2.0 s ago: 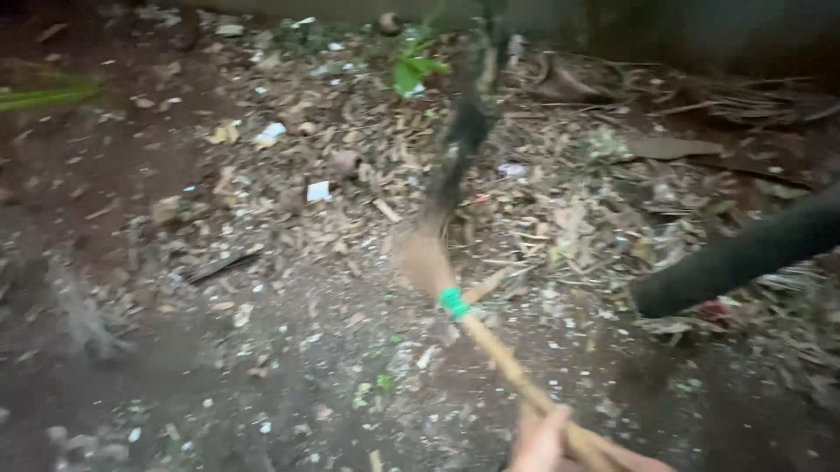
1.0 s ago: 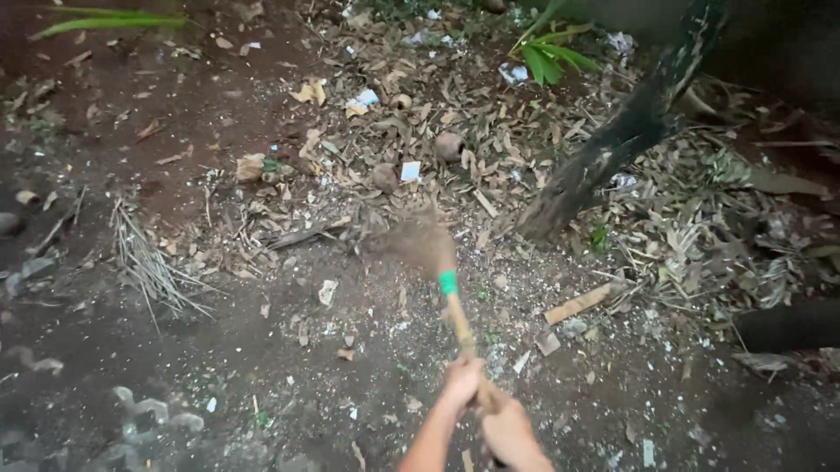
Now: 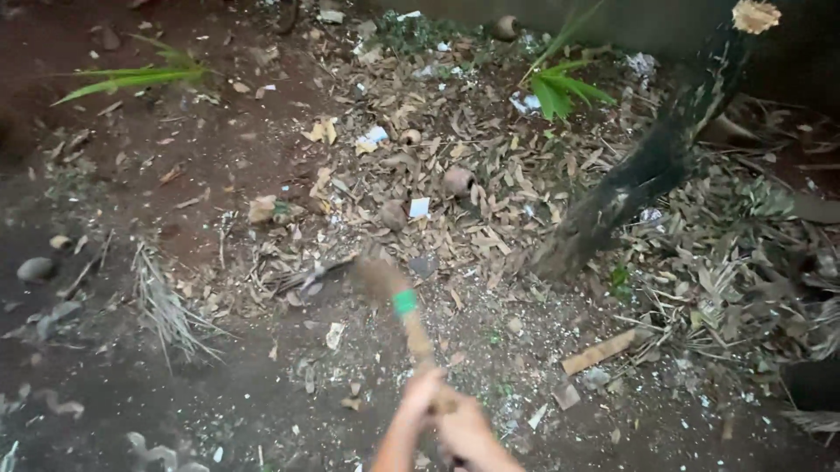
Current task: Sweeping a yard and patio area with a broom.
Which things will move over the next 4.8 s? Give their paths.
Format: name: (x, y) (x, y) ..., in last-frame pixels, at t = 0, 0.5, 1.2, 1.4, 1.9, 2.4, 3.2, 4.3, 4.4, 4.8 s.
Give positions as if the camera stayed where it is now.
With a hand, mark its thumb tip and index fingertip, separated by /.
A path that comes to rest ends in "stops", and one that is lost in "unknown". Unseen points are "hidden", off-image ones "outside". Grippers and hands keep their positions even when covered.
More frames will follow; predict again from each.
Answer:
straw broom with bamboo handle and green collar: (413, 329) (499, 262) (228, 379) (335, 313) (352, 270) (205, 346) (270, 266) (354, 257) (265, 261) (145, 293)
left hand: (440, 369)/(442, 369) (530, 334)/(521, 321) (281, 396)/(282, 398) (364, 357)/(368, 361) (373, 342)/(374, 325) (259, 375)/(263, 381) (316, 332)/(311, 322) (369, 324)/(359, 304) (306, 319)/(297, 306) (223, 339)/(216, 334)
right hand: (433, 409)/(425, 401) (519, 387)/(527, 354) (279, 425)/(275, 420) (345, 388)/(341, 377) (356, 389)/(371, 358) (238, 401)/(230, 397) (296, 366)/(308, 340) (361, 365)/(380, 332) (290, 358)/(306, 324) (204, 363)/(193, 331)

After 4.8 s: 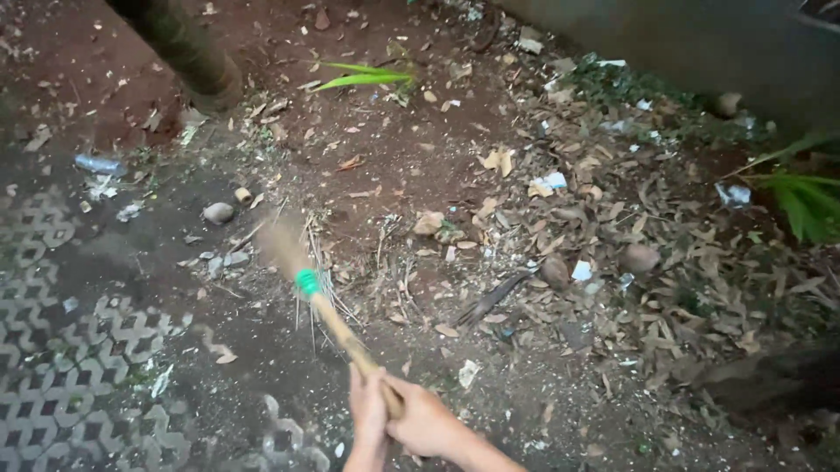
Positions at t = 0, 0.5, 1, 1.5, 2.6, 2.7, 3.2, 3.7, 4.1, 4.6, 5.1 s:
straw broom with bamboo handle and green collar: (327, 312) (258, 350) (405, 262) (275, 314) (242, 239) (281, 240) (469, 165) (309, 224) (537, 196) (650, 157) (399, 274)
right hand: (386, 424)/(376, 380) (285, 394)/(285, 400) (365, 380)/(394, 349) (306, 378)/(307, 365) (289, 224)/(306, 217) (319, 230)/(334, 228) (445, 198)/(457, 206) (402, 176)/(401, 174) (526, 193)/(529, 192) (661, 224)/(674, 206) (484, 293)/(495, 297)

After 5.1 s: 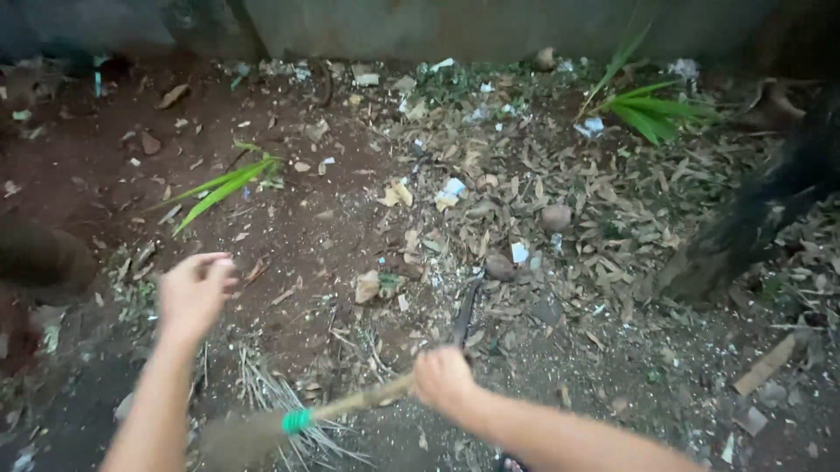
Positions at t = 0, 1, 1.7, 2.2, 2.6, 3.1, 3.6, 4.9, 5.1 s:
straw broom with bamboo handle and green collar: (331, 410) (547, 221) (483, 295) (422, 329) (396, 321) (574, 220) (452, 325) (493, 318) (557, 220)
left hand: (237, 264)/(236, 256) (311, 226)/(316, 219) (262, 297)/(263, 287) (253, 280)/(252, 270) (187, 372)/(188, 358) (231, 393)/(236, 383) (320, 341)/(323, 331) (380, 276)/(378, 258) (363, 292)/(361, 278)
right hand: (426, 379)/(438, 375) (657, 236)/(703, 236) (563, 316)/(582, 318) (557, 349)/(584, 354) (470, 328)/(477, 329) (629, 252)/(647, 259) (581, 343)/(610, 353) (582, 304)/(596, 305) (634, 222)/(646, 229)

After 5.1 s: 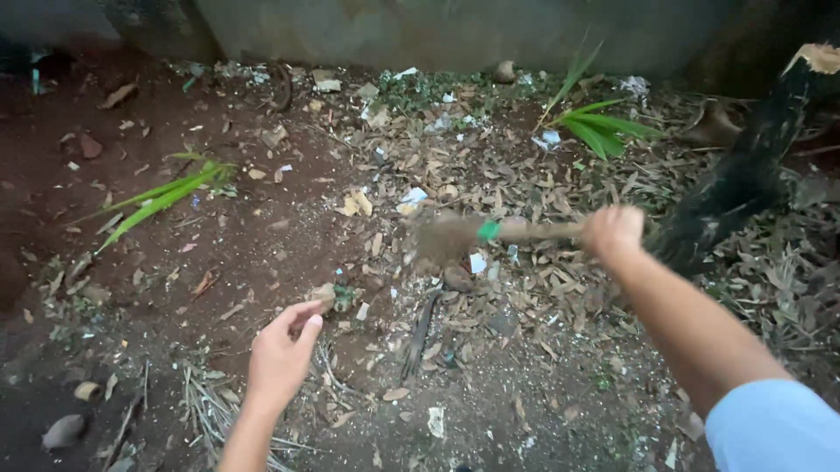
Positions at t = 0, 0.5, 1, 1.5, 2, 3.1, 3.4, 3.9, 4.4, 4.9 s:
straw broom with bamboo handle and green collar: (518, 231) (498, 265) (533, 205) (552, 218) (507, 223) (288, 274) (389, 212) (328, 198) (388, 249) (383, 194)
left hand: (317, 317)/(316, 301) (397, 284)/(395, 269) (378, 306)/(376, 292) (437, 281)/(433, 268) (357, 325)/(355, 311) (353, 263)/(378, 259) (409, 264)/(412, 271) (333, 275)/(335, 277) (396, 303)/(397, 307) (383, 281)/(375, 263)
right hand: (591, 231)/(603, 238) (592, 227)/(608, 225) (591, 188)/(600, 188) (663, 166)/(703, 159) (566, 199)/(598, 199) (366, 286)/(368, 282) (369, 271)/(378, 276) (426, 205)/(444, 208) (482, 172)/(492, 172) (526, 177)/(531, 171)

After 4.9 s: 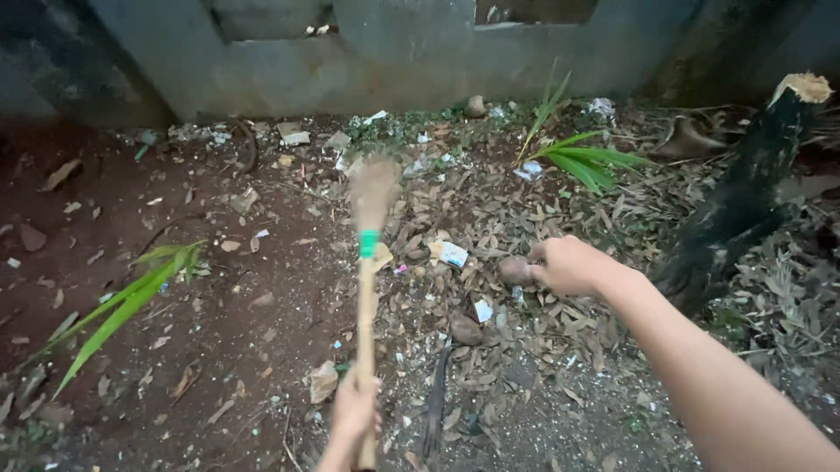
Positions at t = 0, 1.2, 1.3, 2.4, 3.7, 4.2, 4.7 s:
straw broom with bamboo handle and green collar: (366, 285) (344, 322) (310, 348) (346, 293) (381, 373) (471, 298) (400, 384)
left hand: (381, 388)/(368, 364) (378, 397)/(366, 384) (363, 401)/(357, 399) (379, 336)/(376, 337) (425, 423)/(416, 418) (466, 417)/(454, 368) (452, 408)/(445, 403)
right hand: (530, 271)/(531, 259) (583, 280)/(586, 263) (585, 285)/(587, 269) (622, 286)/(622, 268) (603, 327)/(604, 306) (615, 289)/(618, 271) (768, 286)/(753, 264)

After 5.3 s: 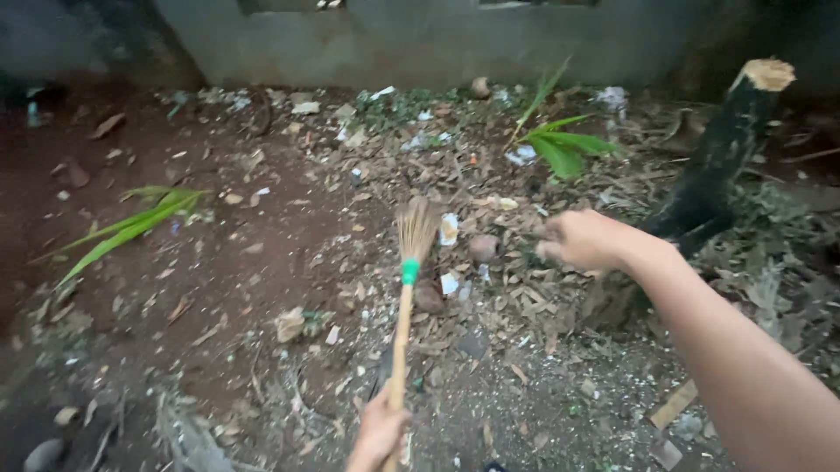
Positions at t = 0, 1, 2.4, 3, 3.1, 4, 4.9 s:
straw broom with bamboo handle and green collar: (406, 304) (484, 275) (435, 238) (395, 294) (443, 277) (385, 330) (391, 310)
left hand: (410, 418)/(400, 387) (481, 391)/(471, 341) (452, 304)/(453, 289) (422, 325)/(423, 321) (458, 316)/(459, 306) (432, 359)/(432, 354) (475, 352)/(444, 338)
right hand: (538, 253)/(537, 236) (581, 261)/(584, 245) (431, 290)/(428, 274) (398, 313)/(399, 320) (436, 302)/(435, 308) (390, 340)/(390, 348) (437, 320)/(436, 326)

